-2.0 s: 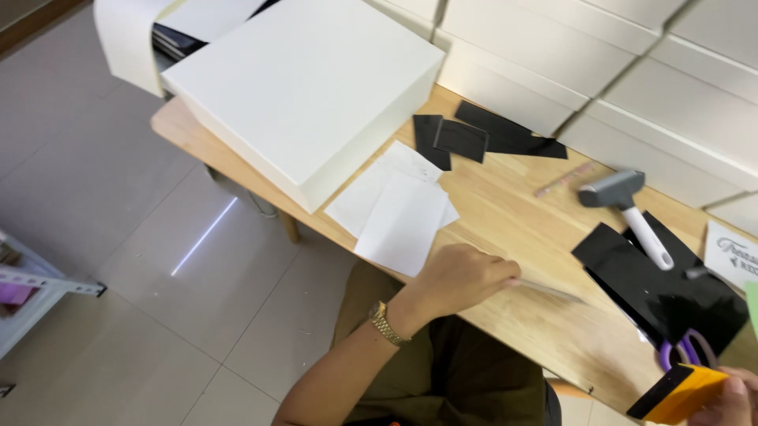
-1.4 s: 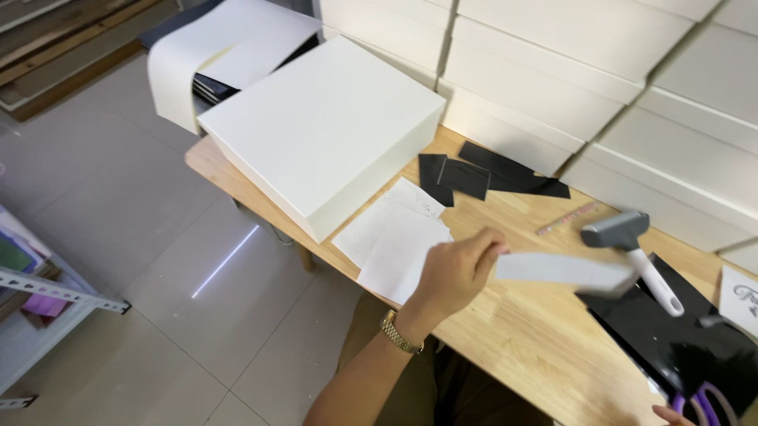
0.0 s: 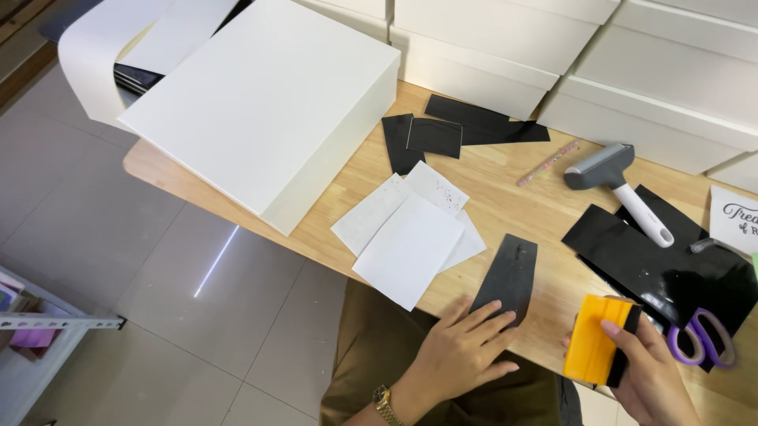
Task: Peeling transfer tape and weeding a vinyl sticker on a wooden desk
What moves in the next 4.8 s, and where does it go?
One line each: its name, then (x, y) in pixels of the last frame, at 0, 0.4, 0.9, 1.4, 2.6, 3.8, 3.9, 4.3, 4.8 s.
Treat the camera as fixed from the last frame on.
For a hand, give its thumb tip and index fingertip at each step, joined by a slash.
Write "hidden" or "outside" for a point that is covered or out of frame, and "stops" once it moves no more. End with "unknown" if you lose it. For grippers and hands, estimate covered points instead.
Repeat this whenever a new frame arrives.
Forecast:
black vinyl sticker with transfer tape: (507, 282) (510, 278) (507, 272) (508, 278) (501, 272) (496, 276) (506, 254) (499, 269) (505, 252)
orange squeegee: (602, 341) (520, 356) (481, 334) hidden (511, 262) (505, 231) (492, 271) (506, 220) (489, 255)
pile of white backing papers: (406, 237) (411, 219) (387, 201) (387, 207) stops
left hand: (519, 362)/(515, 329) (452, 273)/(467, 257) (439, 245)/(448, 225) (499, 333)/(510, 337) (500, 329)/(507, 326) stops
right hand: (607, 322)/(602, 308) (510, 347)/(507, 317) (500, 325)/(505, 343) unknown

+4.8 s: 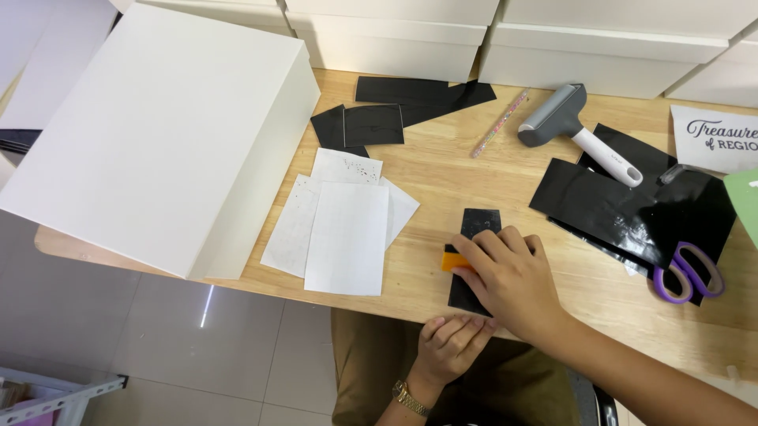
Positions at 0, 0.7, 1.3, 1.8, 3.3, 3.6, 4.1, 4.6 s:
black vinyl sticker with transfer tape: (476, 243) (478, 259) stops
orange squeegee: (456, 259) (464, 306) (493, 308) (495, 188) (505, 250) (502, 186) (592, 215) (624, 235)
left hand: (486, 328)/(491, 324) (480, 337)/(489, 332) (487, 329)/(494, 325) (490, 327)/(495, 324) (489, 328)/(493, 327) (490, 328)/(493, 327) (480, 337)/(476, 330) (472, 328)/(470, 305)
right hand: (456, 268)/(456, 246) (465, 302)/(464, 282) (494, 310)/(498, 289) (497, 196)/(503, 176) (499, 249)/(509, 226) (496, 190)/(511, 167) (586, 227)/(607, 187) (519, 330)/(512, 321)

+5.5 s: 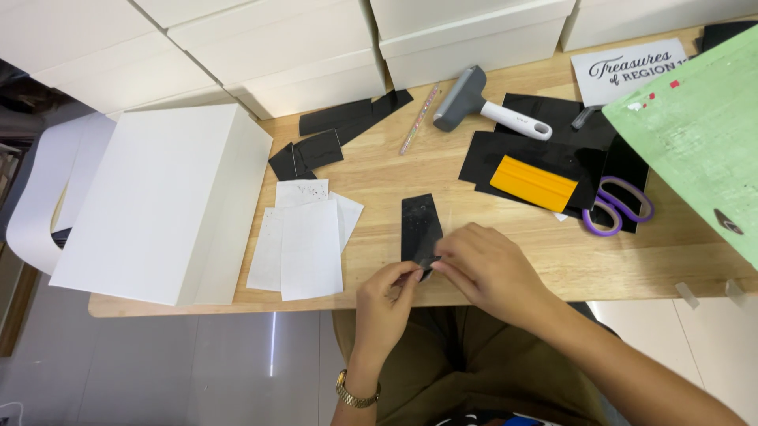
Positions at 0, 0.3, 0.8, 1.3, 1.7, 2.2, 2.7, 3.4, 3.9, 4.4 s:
black vinyl sticker with transfer tape: (420, 234) (419, 227) (414, 224) (408, 245) (428, 272) (429, 289) (418, 283) (412, 301) (414, 301) (423, 297)
left hand: (420, 272)/(424, 271) (411, 259)/(415, 258) (409, 255)/(416, 251) (399, 270)/(406, 272) (405, 291)/(409, 290) (394, 292)/(390, 274) (423, 311)/(400, 284) (397, 306)/(395, 277) (422, 316)/(396, 270) (422, 313)/(406, 284)
right hand: (434, 264)/(439, 257) (420, 269)/(437, 276) (416, 257)/(415, 268) (410, 288)/(423, 285) (436, 291)/(434, 309) (438, 302)/(438, 319) (417, 314)/(426, 318) (426, 308)/(424, 302) stops

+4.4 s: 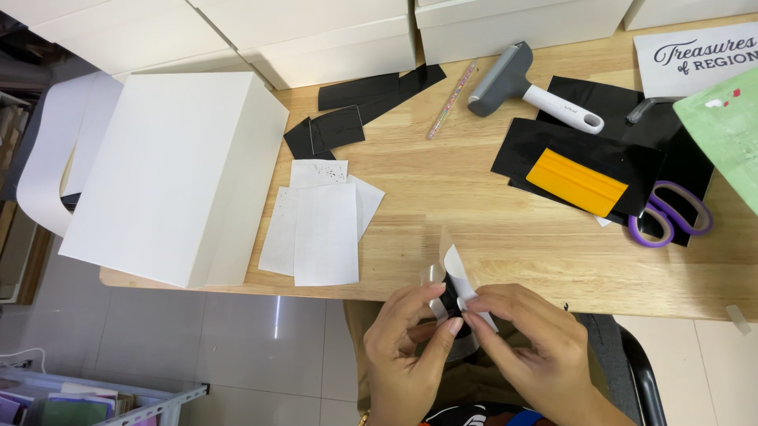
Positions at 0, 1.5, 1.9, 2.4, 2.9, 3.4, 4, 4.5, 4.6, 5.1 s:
black vinyl sticker with transfer tape: (454, 298) (460, 319) (457, 322) (456, 323) (456, 321) (456, 315) (453, 313) (455, 302) (457, 306) (459, 298)
left hand: (456, 320)/(441, 288) (460, 330)/(428, 289) (451, 327)/(410, 274) (447, 326)/(423, 272) (443, 325)/(420, 271) (441, 322)/(413, 272) (439, 320)/(418, 276) (467, 330)/(426, 272) (470, 331)/(425, 270) (473, 332)/(420, 270)
right hand: (465, 317)/(467, 309) (478, 319)/(477, 321) (476, 318)/(476, 314) (477, 317)/(481, 311) (479, 314)/(487, 308) (485, 310)/(496, 307) (481, 308)/(490, 304) (476, 309)/(484, 285) (475, 313)/(485, 291) (472, 323)/(479, 310)

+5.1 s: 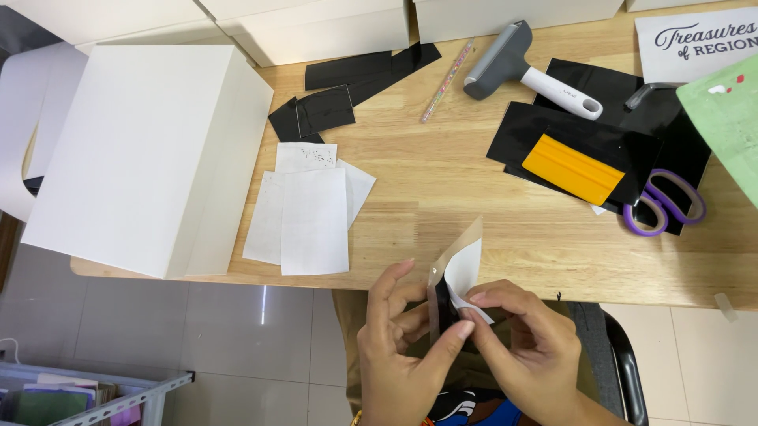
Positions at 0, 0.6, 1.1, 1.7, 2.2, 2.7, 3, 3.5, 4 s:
left hand: (468, 325)/(413, 262) (459, 320)/(412, 264) (454, 314)/(412, 263) (451, 311)/(415, 264) (458, 313)/(414, 262) (455, 312)/(423, 265) (454, 312)/(424, 266) (448, 307)/(406, 258) (488, 341)/(433, 266)
right hand: (466, 316)/(474, 302) (468, 320)/(476, 309) (469, 319)/(478, 310) (471, 317)/(482, 307) (471, 318)/(480, 310) (473, 317)/(482, 309) (475, 319)/(485, 307) (461, 315)/(475, 298) (478, 310)/(501, 287)

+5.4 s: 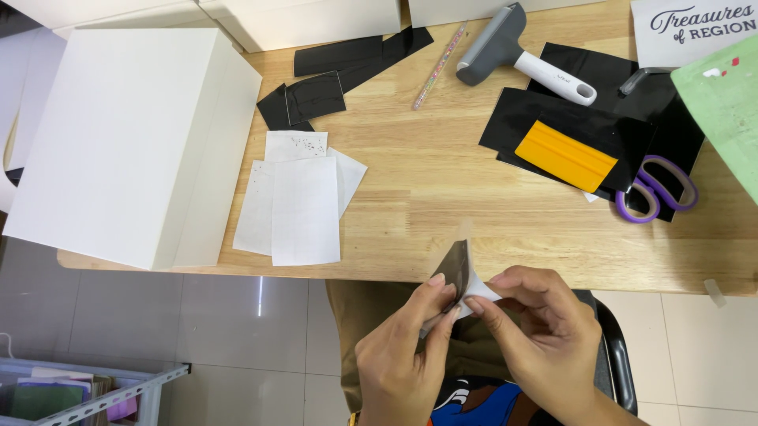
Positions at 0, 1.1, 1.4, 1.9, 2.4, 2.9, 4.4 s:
left hand: (455, 305)/(436, 280) (448, 305)/(434, 282) (449, 305)/(436, 286) (446, 305)/(441, 290) (448, 308)/(427, 282) (451, 303)/(436, 284) (446, 312)/(421, 277)
right hand: (473, 307)/(498, 286) (469, 311)/(488, 292) (469, 312)/(488, 295) (467, 312)/(487, 295) (472, 311)/(492, 292) (468, 306)/(483, 294) (475, 305)/(459, 306)

